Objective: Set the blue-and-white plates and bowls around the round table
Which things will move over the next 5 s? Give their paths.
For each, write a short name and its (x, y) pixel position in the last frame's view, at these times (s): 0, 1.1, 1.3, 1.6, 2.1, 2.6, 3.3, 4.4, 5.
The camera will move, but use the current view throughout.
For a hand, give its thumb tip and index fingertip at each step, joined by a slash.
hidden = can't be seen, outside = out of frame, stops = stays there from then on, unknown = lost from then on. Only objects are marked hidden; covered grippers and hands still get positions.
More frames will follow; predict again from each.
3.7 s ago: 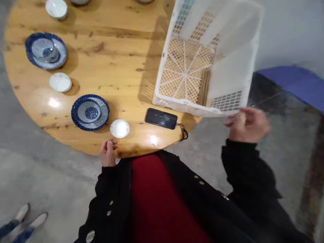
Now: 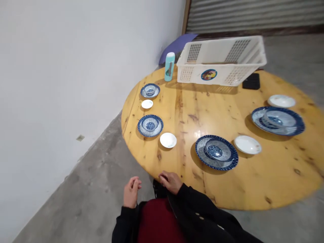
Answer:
small blue-and-white bowl: (150, 89) (153, 86) (153, 86) (152, 106) (153, 124) (152, 122) (175, 169) (226, 146) (219, 145)
right hand: (160, 176)/(158, 179) (153, 145)/(154, 151) (155, 136)/(156, 141) (154, 113)/(156, 115) (156, 123)/(162, 123) (156, 121)/(159, 125) (186, 178)/(185, 179) (245, 148)/(242, 149) (236, 146)/(236, 139)

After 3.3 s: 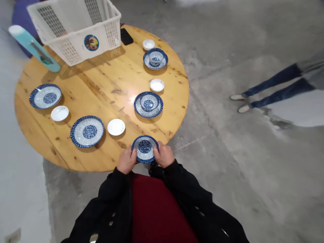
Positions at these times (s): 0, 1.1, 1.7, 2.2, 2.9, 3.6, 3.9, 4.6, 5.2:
small blue-and-white bowl: (145, 148) (153, 97) (149, 98) (149, 95) (158, 81) (217, 45) (198, 30) (160, 38) (158, 38)
left hand: (136, 148)/(139, 149) (145, 103)/(142, 105) (144, 107)/(137, 105) (143, 105)/(142, 110) (150, 93)/(148, 98) (203, 60)/(199, 66) (187, 42)/(186, 47) (154, 50)/(153, 59) (154, 55)/(150, 62)
right hand: (155, 147)/(155, 147) (159, 94)/(159, 96) (155, 97)/(152, 93) (154, 97)/(154, 98) (160, 91)/(156, 92) (211, 54)/(204, 57) (197, 36)/(189, 41) (161, 42)/(156, 47) (156, 47)/(153, 48)

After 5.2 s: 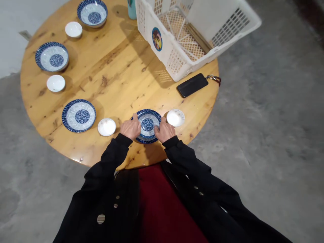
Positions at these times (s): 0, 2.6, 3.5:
small blue-and-white bowl: (148, 125) (273, 110) outside
left hand: (139, 123)/(135, 118) (296, 98)/(271, 95) outside
right hand: (157, 127)/(160, 122) (275, 115)/(256, 112) outside

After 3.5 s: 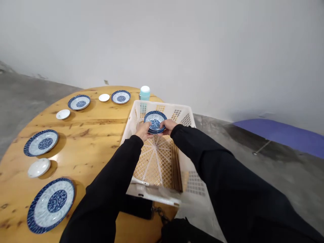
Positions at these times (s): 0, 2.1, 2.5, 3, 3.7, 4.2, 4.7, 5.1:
left hand: (152, 124)/(151, 124) outside outside outside outside outside (1, 115)/(7, 118) (31, 95)/(37, 99)
right hand: (159, 129)/(158, 125) outside/(67, 242) outside outside outside outside (11, 118)/(12, 117) (32, 103)/(35, 103)

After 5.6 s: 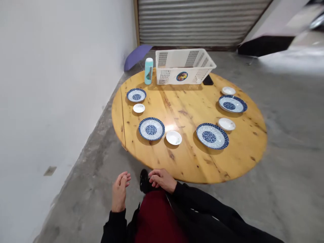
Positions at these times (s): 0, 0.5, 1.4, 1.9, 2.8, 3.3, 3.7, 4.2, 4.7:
blue-and-white plate: (136, 95) (136, 95) (139, 95) (145, 105) (154, 130) (153, 130) (153, 129) (144, 138) (161, 168)
left hand: (127, 174)/(128, 174) (120, 128)/(122, 132) (131, 97)/(132, 97) (133, 100)/(133, 102) (143, 120)/(139, 122) (144, 120)/(138, 121) (148, 116)/(146, 120) (141, 122)/(141, 126) (157, 151)/(158, 154)
right hand: (152, 178)/(149, 177) (146, 147)/(146, 149) (142, 131)/(144, 137) (154, 120)/(153, 125) (160, 135)/(159, 141) (159, 134)/(159, 141) (159, 131)/(159, 132) (150, 142)/(150, 144) (172, 180)/(170, 183)

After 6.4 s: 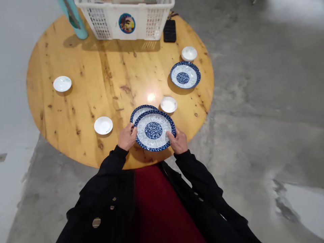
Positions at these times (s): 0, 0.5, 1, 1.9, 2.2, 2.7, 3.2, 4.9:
blue-and-white plate: (154, 130) (150, 122) (147, 121) (146, 126) (146, 143) (178, 144) (245, 139) (189, 71)
left hand: (136, 128)/(135, 132) (133, 124)/(134, 128) (131, 124)/(130, 124) (136, 122)/(134, 124) (135, 137)/(134, 136) (166, 138)/(162, 136) (233, 131)/(225, 132) (182, 77)/(182, 81)
right hand: (168, 132)/(170, 136) (163, 120)/(165, 121) (159, 119)/(160, 112) (157, 126)/(157, 125) (158, 144)/(157, 139) (193, 145)/(186, 138) (265, 140)/(251, 138) (196, 61)/(191, 62)

